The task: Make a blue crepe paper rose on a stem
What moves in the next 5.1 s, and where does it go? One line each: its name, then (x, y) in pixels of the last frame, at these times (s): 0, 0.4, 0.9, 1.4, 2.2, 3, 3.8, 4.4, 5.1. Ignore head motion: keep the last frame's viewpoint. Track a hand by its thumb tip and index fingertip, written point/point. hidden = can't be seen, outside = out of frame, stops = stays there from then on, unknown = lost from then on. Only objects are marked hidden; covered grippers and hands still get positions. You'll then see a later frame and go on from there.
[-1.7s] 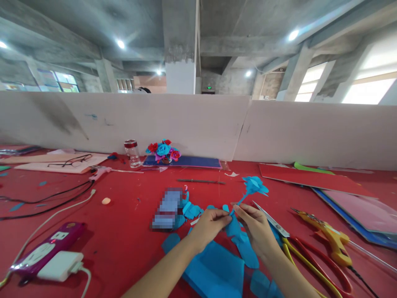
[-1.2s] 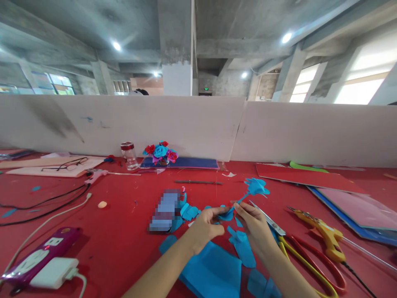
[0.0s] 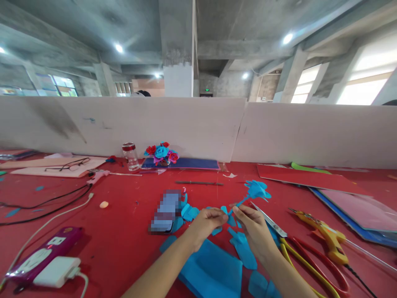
left hand: (231, 217)/(228, 225) (230, 216)/(228, 222) (235, 225)/(242, 215) (227, 217)/(231, 214) (219, 213)/(224, 208) (223, 209)/(224, 215) (222, 217)/(227, 216) (226, 214)/(224, 218) (226, 213)/(226, 219)
right hand: (234, 209)/(233, 214) (232, 208)/(233, 214) (235, 206)/(235, 209) (235, 206)/(235, 208) (232, 207)/(230, 209) (230, 209)/(227, 212) (232, 206)/(231, 211) (231, 209)/(226, 210) (232, 208)/(232, 215)

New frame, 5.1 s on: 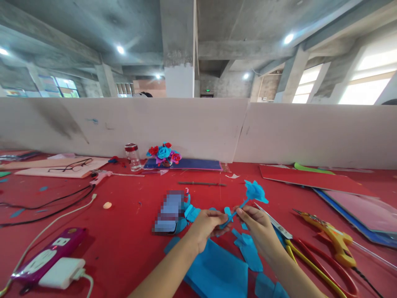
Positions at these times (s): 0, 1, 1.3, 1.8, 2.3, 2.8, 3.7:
blue crepe paper rose on a stem: (252, 195) (255, 195) (249, 192) (246, 191) (242, 192) (216, 181) (207, 184)
left hand: (230, 214)/(231, 220) (236, 217)/(235, 227) (239, 222)/(239, 231) (238, 227)/(238, 233) (236, 227)/(236, 228) (226, 213)/(225, 213) (223, 210)/(221, 209)
right hand: (237, 209)/(236, 216) (237, 210)/(234, 215) (237, 211)/(233, 216) (235, 211)/(232, 218) (233, 213)/(230, 221) (227, 217)/(226, 222) (225, 218)/(223, 226)

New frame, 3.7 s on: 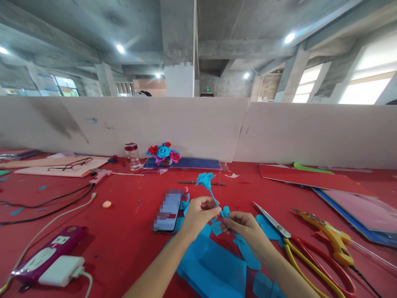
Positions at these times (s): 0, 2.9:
blue crepe paper rose on a stem: (207, 183) (197, 195)
yellow hot glue gun: (332, 233) (298, 229)
right hand: (224, 217)/(222, 224) (278, 236)/(283, 246)

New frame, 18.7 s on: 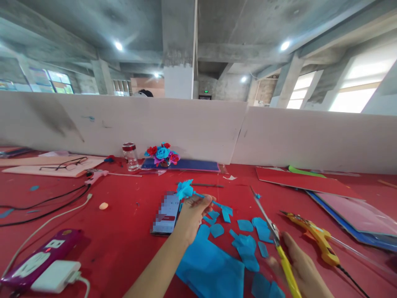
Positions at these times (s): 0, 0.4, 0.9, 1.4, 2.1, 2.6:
left hand: (212, 197)/(211, 200) (211, 197)/(212, 204) (213, 198)/(212, 207) (213, 198)/(212, 208) (214, 198)/(211, 211) (215, 199)/(209, 212)

